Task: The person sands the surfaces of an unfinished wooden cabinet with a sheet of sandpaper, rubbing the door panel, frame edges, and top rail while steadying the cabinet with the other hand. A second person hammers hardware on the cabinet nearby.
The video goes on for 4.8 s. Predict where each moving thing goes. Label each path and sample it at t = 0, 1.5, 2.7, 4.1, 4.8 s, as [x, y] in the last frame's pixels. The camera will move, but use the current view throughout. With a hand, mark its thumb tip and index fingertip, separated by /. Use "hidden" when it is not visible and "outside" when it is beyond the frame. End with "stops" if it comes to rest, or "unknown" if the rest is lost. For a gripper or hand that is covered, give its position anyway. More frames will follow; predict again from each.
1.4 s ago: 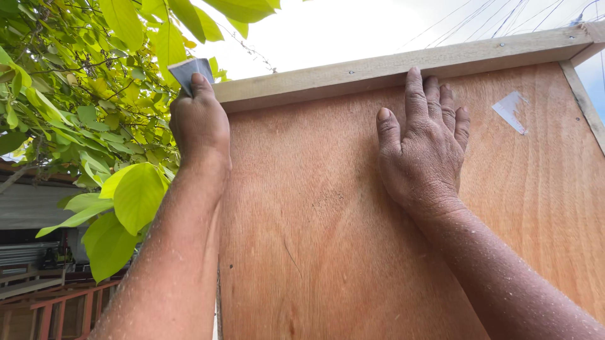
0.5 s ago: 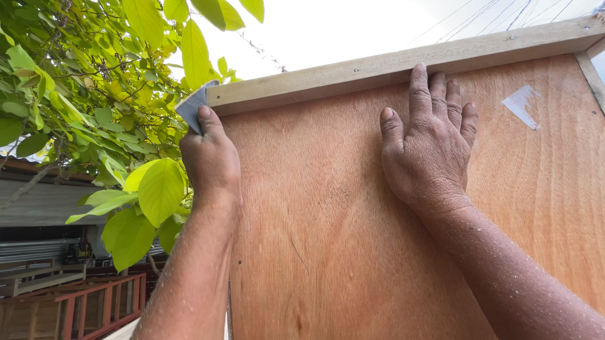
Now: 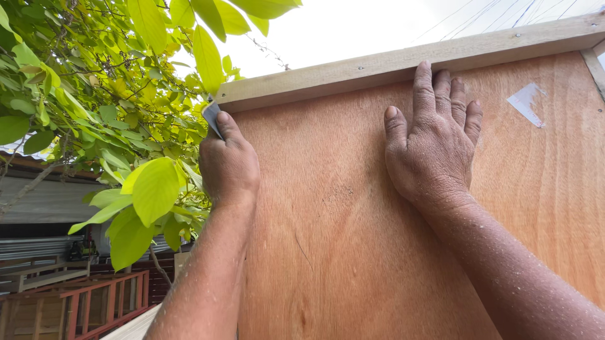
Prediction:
dark gray sandpaper sheet: [212, 117] [242, 105] [248, 97] [292, 79] [235, 88]
left hand: [219, 107]/[238, 142] [310, 125]/[308, 89] [314, 127]/[318, 111] [352, 120]/[356, 101] [324, 52]/[320, 65]
right hand: [392, 110]/[431, 63] [486, 9]/[449, 19] [478, 29]/outside [485, 20]/[454, 33] [463, 28]/[454, 32]

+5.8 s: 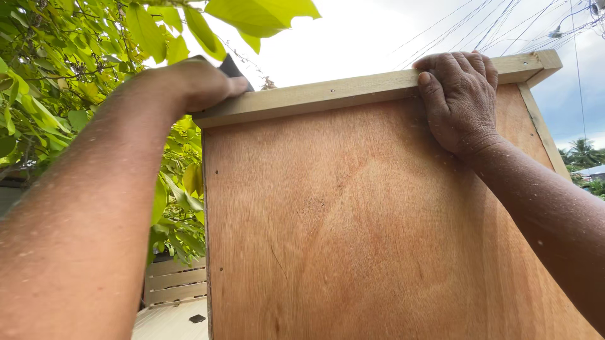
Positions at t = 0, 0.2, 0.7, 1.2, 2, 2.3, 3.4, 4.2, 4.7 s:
dark gray sandpaper sheet: [231, 70] [288, 64] [256, 66] [233, 70] [313, 67] [444, 62] [346, 73] [477, 64] [468, 63]
left hand: [268, 73]/[230, 76] [318, 75]/[285, 75] [278, 72]/[258, 74] [244, 71]/[235, 73] [358, 69]/[326, 81] [566, 33]/[533, 59] [462, 13]/[429, 44] outside/[586, 40] outside/[574, 46]
right hand: [416, 63]/[411, 57] [413, 63]/[411, 56] [412, 68]/[410, 50] [416, 68]/[410, 47] [537, 39]/[580, 2] [561, 44]/[581, 6] [584, 49]/[576, 23] outside/[602, 28] [599, 59]/[591, 38]

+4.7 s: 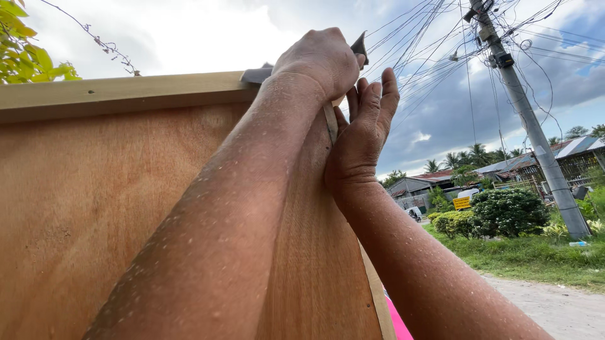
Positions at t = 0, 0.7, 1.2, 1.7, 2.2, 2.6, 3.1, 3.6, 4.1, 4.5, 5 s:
dark gray sandpaper sheet: [265, 73] [296, 58] [307, 56] [302, 57] [308, 63] [308, 62] [38, 98] [255, 86] [181, 99] outside [133, 100]
left hand: [385, 43]/[358, 65] [383, 83]/[371, 78] [389, 92]/[372, 93] [390, 87]/[376, 80] [395, 82]/[385, 78] [388, 80]/[376, 84] [146, 93]/[137, 66] [293, 96]/[307, 63] [227, 96]/[224, 60] [47, 85]/[35, 69] [196, 101]/[191, 75]
right hand: [381, 79]/[388, 59] [388, 84]/[396, 71] [390, 85]/[397, 74] [391, 88]/[396, 71] [388, 89]/[395, 74] [377, 89]/[394, 73] [365, 91]/[394, 68] [352, 94]/[378, 66] [343, 94]/[365, 68] [343, 98]/[355, 74] [345, 98]/[352, 78]

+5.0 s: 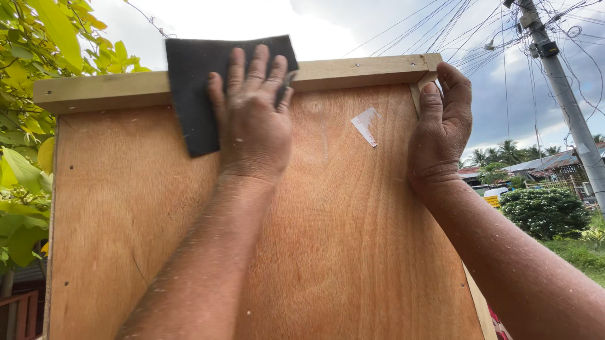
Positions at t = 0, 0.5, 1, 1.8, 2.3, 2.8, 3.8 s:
dark gray sandpaper sheet: [225, 87] [224, 84] [402, 56] [401, 50] [401, 53] [398, 54] [381, 58]
left hand: [280, 88]/[276, 63] [300, 72]/[289, 44] [502, 57]/[483, 37] [492, 64]/[461, 72] [479, 84]/[463, 82] [479, 81]/[459, 54] [415, 88]/[427, 82]
right hand: [431, 85]/[436, 64] [463, 81]/[461, 58] [483, 82]/[477, 60] [489, 86]/[488, 70] [484, 91]/[493, 68] [485, 95]/[490, 70] [479, 93]/[497, 69]

